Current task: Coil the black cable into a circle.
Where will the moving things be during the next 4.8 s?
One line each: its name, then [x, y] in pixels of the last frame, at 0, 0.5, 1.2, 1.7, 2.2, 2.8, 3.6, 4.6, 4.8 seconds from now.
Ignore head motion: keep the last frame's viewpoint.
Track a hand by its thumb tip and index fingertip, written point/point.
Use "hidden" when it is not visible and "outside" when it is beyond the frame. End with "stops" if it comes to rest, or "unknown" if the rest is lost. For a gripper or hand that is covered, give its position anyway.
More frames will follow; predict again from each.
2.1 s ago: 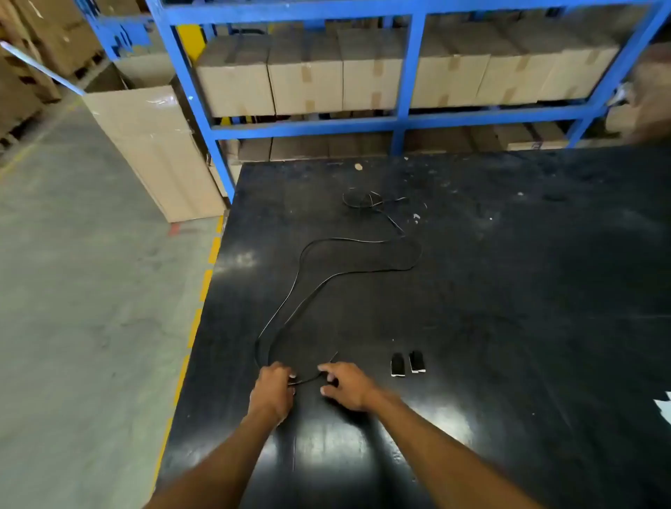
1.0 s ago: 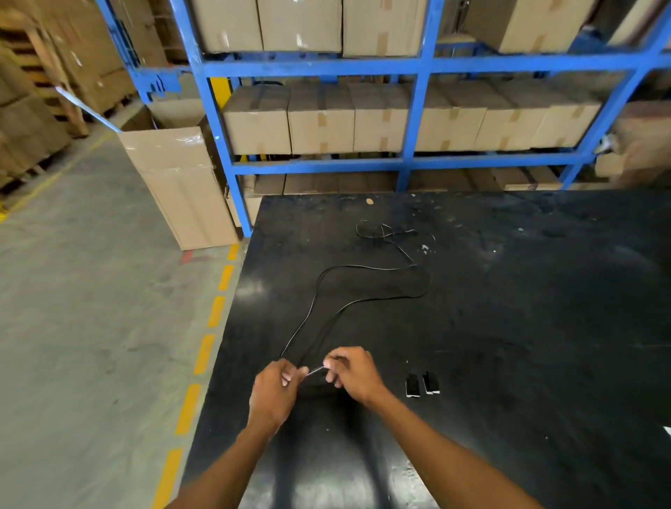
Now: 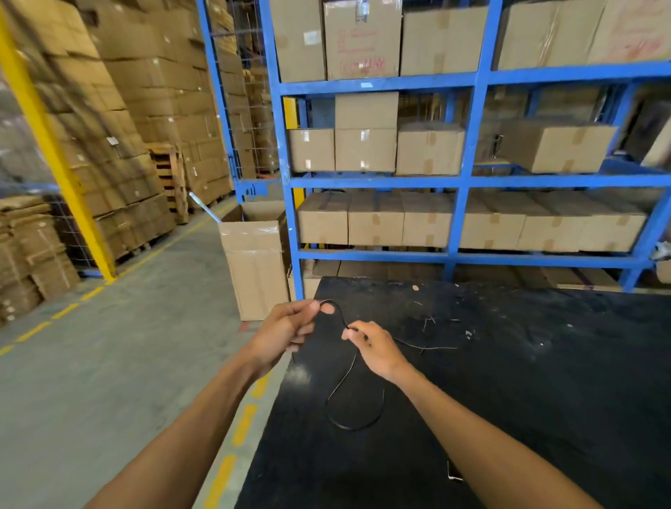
black cable: [354, 362] [328, 388] [355, 353] [383, 340] [345, 331] [343, 332] [260, 362] [206, 311] [222, 254]
left hand: [317, 302]/[332, 309] [254, 246]/[271, 246] [287, 276]/[296, 295] [289, 260]/[300, 269] [271, 205]/[293, 197] [249, 250]/[258, 270] [193, 193]/[210, 201] [181, 197]/[197, 196] [201, 234]/[209, 249]
right hand: [350, 332]/[344, 340] [289, 340]/[286, 354] [298, 276]/[291, 275] [324, 237]/[320, 236] [313, 271]/[305, 284] [287, 245]/[284, 250] [223, 300]/[222, 322] [203, 325]/[205, 350] [241, 253]/[236, 278]

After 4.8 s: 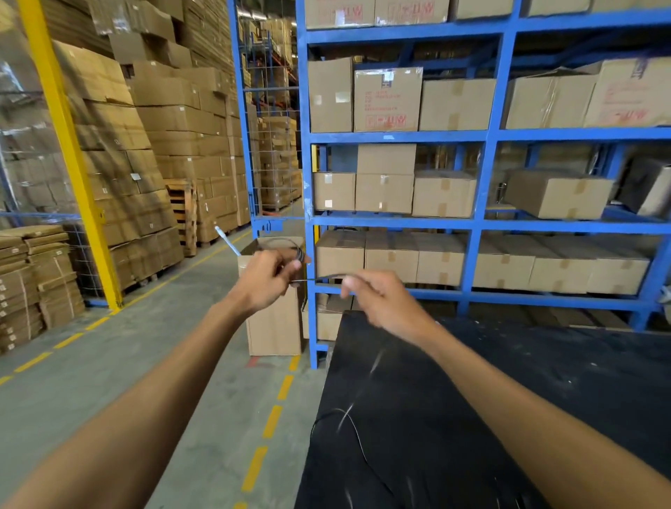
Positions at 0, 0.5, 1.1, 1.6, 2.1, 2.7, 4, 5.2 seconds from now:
black cable: [320, 278] [326, 282] [326, 280] [315, 260] [306, 281] [314, 249] [309, 229] [311, 258]
left hand: [295, 261]/[299, 274] [302, 223]/[325, 222] [318, 280]/[337, 290] [302, 231]/[315, 236] [306, 280]/[318, 295] [298, 219]/[314, 229] [321, 229]/[335, 218] [322, 262]/[330, 277]
right hand: [347, 276]/[341, 298] [337, 316]/[334, 337] [351, 250]/[347, 270] [313, 315]/[314, 345] [325, 288]/[326, 307] [329, 310]/[332, 342] [321, 331]/[325, 361] [340, 283]/[336, 304]

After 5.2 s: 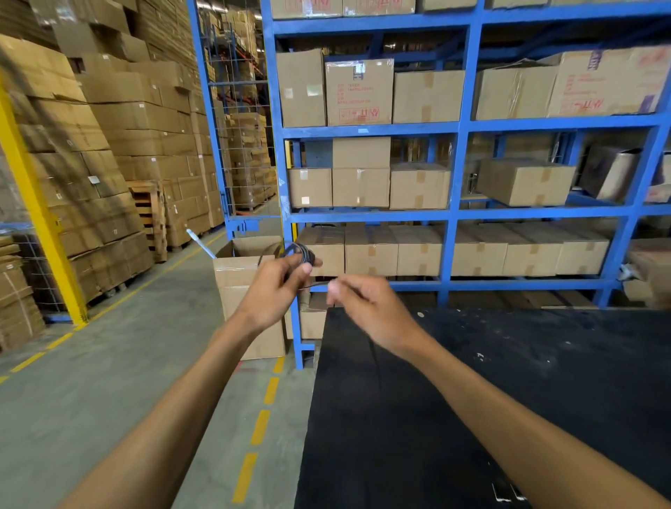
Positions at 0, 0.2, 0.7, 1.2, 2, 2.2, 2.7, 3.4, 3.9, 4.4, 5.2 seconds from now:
black cable: [299, 258] [314, 282] [307, 223] [345, 290] [398, 265] [450, 293] [470, 255] [511, 278] [473, 259] [470, 249] [491, 239]
left hand: [310, 262]/[320, 277] [310, 270]/[329, 291] [314, 210]/[331, 229] [345, 275]/[353, 303] [410, 269]/[402, 287] [442, 271]/[458, 295] [452, 229]/[480, 242] [500, 256]/[516, 283] [459, 238]/[483, 251] [450, 218]/[467, 243] [476, 209]/[494, 236]
right hand: [332, 283]/[328, 306] [360, 240]/[354, 257] [319, 318]/[310, 344] [392, 261]/[390, 275] [441, 280]/[445, 304] [471, 250]/[466, 264] [472, 345]/[479, 364] [533, 234]/[519, 241] [484, 252]/[478, 252] [487, 251]/[485, 243] [498, 235]/[496, 231]

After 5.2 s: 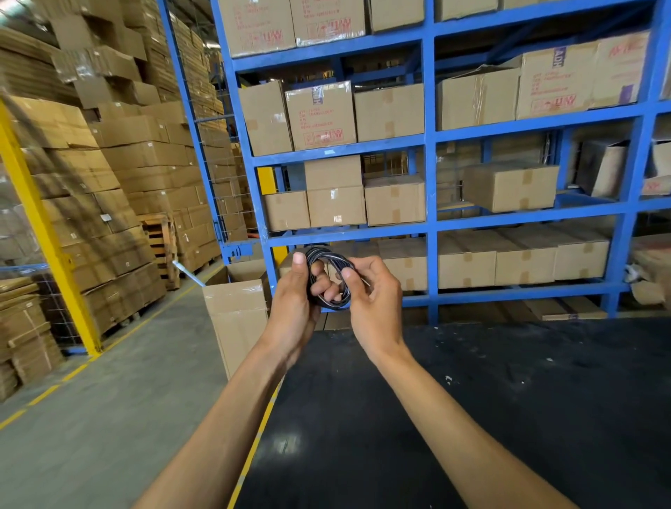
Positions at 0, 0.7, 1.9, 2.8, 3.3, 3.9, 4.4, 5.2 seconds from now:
black cable: [330, 277] [346, 284] [344, 305] [342, 311] [346, 308] [345, 313] [351, 327] [361, 369]
left hand: [300, 249]/[321, 276] [334, 274]/[339, 270] [333, 282]/[352, 289] [326, 275]/[322, 304] [334, 269]/[336, 302] [333, 277]/[336, 307] [338, 296]/[337, 318] [352, 342]/[350, 347]
right hand: [348, 270]/[346, 266] [360, 263]/[354, 254] [355, 281]/[358, 282] [349, 287]/[351, 292] [356, 298]/[359, 283] [354, 293]/[349, 284] [360, 310]/[357, 301] [392, 337]/[387, 333]

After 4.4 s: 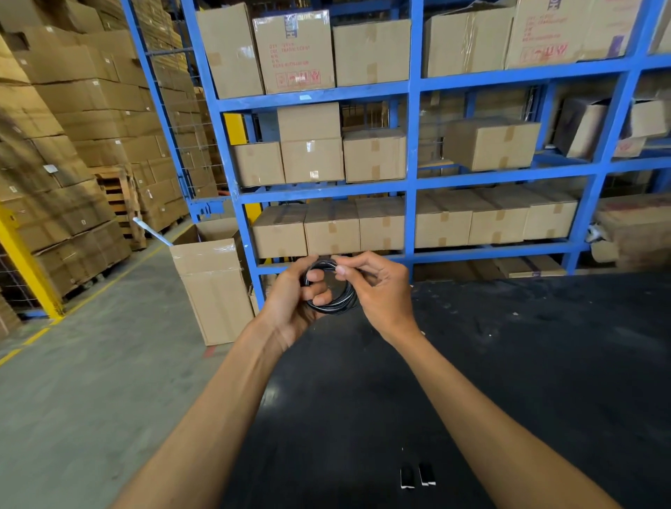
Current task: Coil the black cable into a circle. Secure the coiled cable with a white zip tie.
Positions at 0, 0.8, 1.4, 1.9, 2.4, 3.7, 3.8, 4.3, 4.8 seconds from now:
black cable: [330, 287] [340, 329] [366, 413] [368, 445] [361, 448] [354, 455] [353, 455] [355, 468] [352, 480]
black and white cable tie strip: [407, 476] [407, 476] [407, 476] [405, 477] [392, 474] hidden hidden hidden [388, 484]
left hand: [316, 253]/[315, 277] [331, 302]/[329, 307] [357, 389]/[353, 394] [360, 422]/[353, 426] [353, 426]/[345, 431] [346, 431]/[337, 438] [345, 431]/[336, 439] [345, 443]/[338, 451] [345, 452]/[338, 460]
right hand: [340, 268]/[337, 259] [374, 296]/[368, 292] [410, 435]/[403, 434] [423, 477]/[403, 473] [403, 472]/[398, 471] [402, 494]/[388, 479] [405, 495]/[389, 479] [398, 491]/[387, 481] [401, 506]/[398, 499]

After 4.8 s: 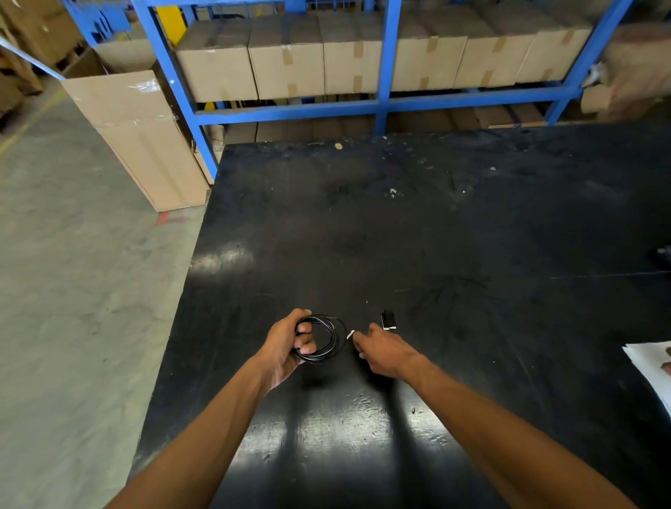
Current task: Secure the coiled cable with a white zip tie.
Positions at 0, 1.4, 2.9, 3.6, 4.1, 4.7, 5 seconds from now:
black cable: [318, 338] [302, 259] [326, 210] [316, 205] [318, 209] [319, 211] [326, 207]
black and white cable tie strip: [352, 335] [327, 225] [330, 211] [323, 192] [321, 187] [322, 175] [335, 161]
left hand: [310, 314]/[302, 322] [293, 223]/[279, 243] [311, 173]/[316, 206] [307, 167]/[315, 182] [306, 170]/[318, 190] [301, 158]/[312, 191] [323, 148]/[313, 204]
right hand: [364, 350]/[361, 344] [324, 228]/[336, 202] [330, 148]/[326, 142] [322, 176]/[329, 159] [327, 201]/[325, 175] [335, 163]/[383, 175] [343, 148]/[390, 169]

